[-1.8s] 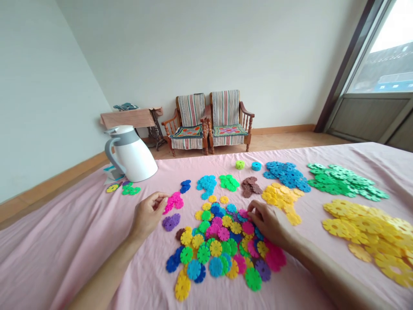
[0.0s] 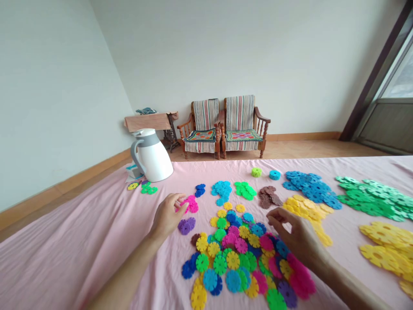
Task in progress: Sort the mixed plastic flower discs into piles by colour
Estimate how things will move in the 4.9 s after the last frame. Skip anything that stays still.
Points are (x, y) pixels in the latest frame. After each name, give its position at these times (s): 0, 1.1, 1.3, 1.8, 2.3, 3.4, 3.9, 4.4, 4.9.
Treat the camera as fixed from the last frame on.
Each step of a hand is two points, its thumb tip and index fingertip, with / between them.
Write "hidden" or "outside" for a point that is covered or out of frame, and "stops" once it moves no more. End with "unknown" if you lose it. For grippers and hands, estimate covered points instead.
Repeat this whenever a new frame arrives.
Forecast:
dark blue flower disc: (188, 270) (189, 267) (189, 265) (197, 209) (209, 186) stops
dark blue flower disc: (195, 260) (195, 260) (195, 260) (195, 260) (195, 260) (200, 191) stops
light blue flower disc: (210, 280) (210, 280) (210, 280) (210, 280) (210, 280) (210, 280) (210, 280) (223, 258) (227, 255)
left hand: (188, 203)/(189, 201) (188, 273)/(191, 258) (186, 278)/(189, 263) (198, 209)/(195, 206) (200, 209)/(199, 207) (197, 189)/(196, 187) (207, 262)/(208, 257) (217, 270)/(221, 261) (227, 271)/(234, 262)

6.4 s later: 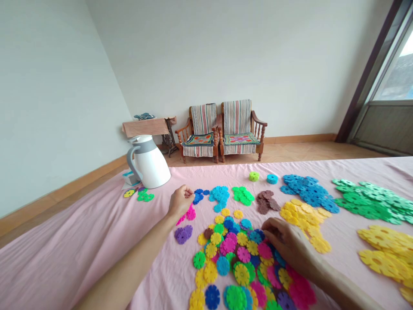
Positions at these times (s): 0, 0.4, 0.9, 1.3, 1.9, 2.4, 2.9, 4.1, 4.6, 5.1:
dark blue flower disc: (212, 297) (212, 297) (212, 296) (213, 271) (192, 201) hidden hidden hidden hidden hidden
dark blue flower disc: hidden hidden hidden hidden hidden (228, 223) (228, 223) (228, 226) (206, 198) hidden
left hand: (194, 196)/(193, 195) (204, 233)/(203, 231) outside/(218, 293) (208, 273)/(213, 269) (197, 206)/(197, 205) (206, 266)/(210, 250) (211, 269)/(213, 253) (229, 232)/(234, 225) (203, 200)/(205, 204) (218, 211)/(219, 212)

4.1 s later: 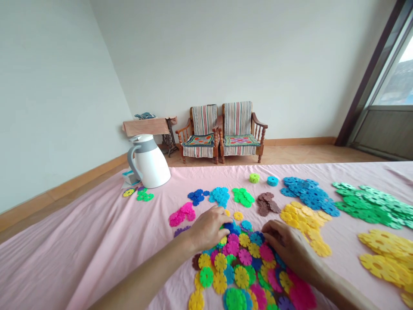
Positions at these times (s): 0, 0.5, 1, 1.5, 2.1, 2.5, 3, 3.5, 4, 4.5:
dark blue flower disc: (228, 227) (207, 199) hidden hidden hidden hidden hidden hidden hidden hidden
dark blue flower disc: hidden hidden hidden (231, 234) (222, 224) (216, 218) hidden hidden hidden hidden
dark blue flower disc: hidden hidden hidden hidden hidden hidden hidden (258, 235) (256, 232) (194, 191)
left hand: (230, 233)/(234, 227) (203, 201)/(205, 205) (218, 212)/(220, 214) (238, 248)/(235, 239) (216, 214)/(212, 212) (215, 217)/(210, 215) (228, 214)/(230, 215) (260, 244)/(263, 236) (253, 232)/(253, 230) (198, 192)/(197, 190)
right hand: (265, 234)/(264, 239) (265, 235)/(264, 240) (265, 234)/(264, 239) (266, 235)/(265, 239) (265, 234)/(264, 239) (265, 235)/(264, 239) (265, 234)/(264, 239) (273, 229)/(272, 235) stops

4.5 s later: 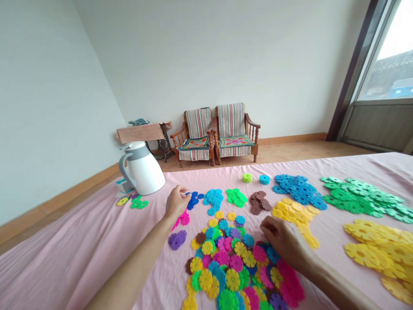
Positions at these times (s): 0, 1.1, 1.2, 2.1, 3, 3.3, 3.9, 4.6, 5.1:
dark blue flower disc: hidden (254, 245) (257, 245) (191, 198) hidden hidden hidden hidden hidden
dark blue flower disc: hidden hidden hidden (238, 265) (238, 265) (221, 239) (198, 205) hidden hidden
left hand: (192, 196)/(191, 193) (254, 256)/(256, 248) (261, 257)/(263, 247) (191, 194)/(193, 193) (230, 259)/(236, 260) (236, 282)/(247, 271) (198, 205)/(198, 205) (281, 289)/(285, 266) (252, 258)/(256, 255)
right hand: (264, 228)/(266, 236) (265, 229)/(260, 225) (267, 225)/(262, 224) (267, 225)/(264, 228) (267, 226)/(264, 228) (266, 225)/(264, 228) (266, 227)/(265, 230) (276, 217)/(283, 228) (275, 232)/(280, 238)

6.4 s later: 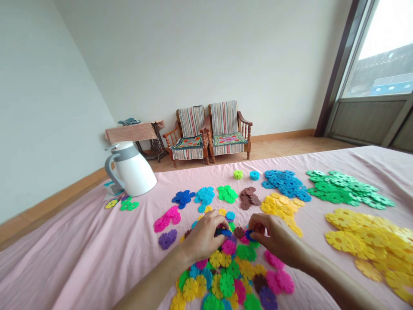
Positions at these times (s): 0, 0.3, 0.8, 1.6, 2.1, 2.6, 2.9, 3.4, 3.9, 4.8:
dark blue flower disc: (224, 232) (227, 223) (231, 230) hidden hidden hidden hidden hidden hidden hidden
dark blue flower disc: (248, 234) (243, 233) (237, 233) hidden hidden hidden hidden hidden hidden hidden
left hand: (224, 237)/(230, 232) (228, 226)/(230, 228) (234, 232)/(233, 230) (191, 214)/(198, 213) (200, 213)/(201, 208) (197, 213)/(202, 211) (205, 225)/(210, 222) (204, 218)/(216, 217) (202, 222)/(216, 219) (152, 223)/(156, 220)
right hand: (254, 234)/(252, 236) (248, 232)/(249, 236) (242, 231)/(244, 235) (247, 226)/(247, 232) (250, 224)/(248, 230) (247, 226)/(243, 229) (246, 232)/(237, 237) (254, 226)/(244, 228) (252, 224)/(244, 226) (231, 214)/(232, 216)

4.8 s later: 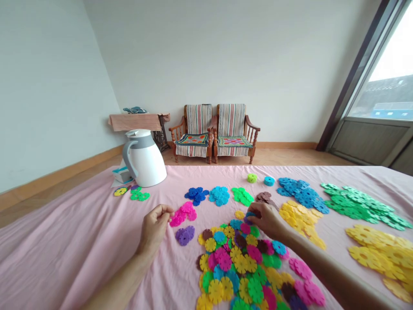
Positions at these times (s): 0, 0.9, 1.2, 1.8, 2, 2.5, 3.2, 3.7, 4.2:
light blue flower disc: hidden (240, 223) (237, 213) hidden hidden hidden hidden hidden hidden
light blue flower disc: (236, 224) (236, 224) (236, 224) (236, 224) (233, 222) (232, 198) (228, 205) stops
yellow flower disc: (239, 214) (239, 214) (239, 214) (239, 214) (239, 214) (239, 214) (246, 212) (293, 204) hidden
right hand: (250, 216)/(250, 218) (244, 229)/(239, 222) (241, 212)/(240, 214) (237, 223)/(232, 219) (239, 225)/(235, 221) (234, 200)/(232, 200) (248, 209)/(247, 210) (293, 207)/(296, 213) (252, 220)/(247, 219)

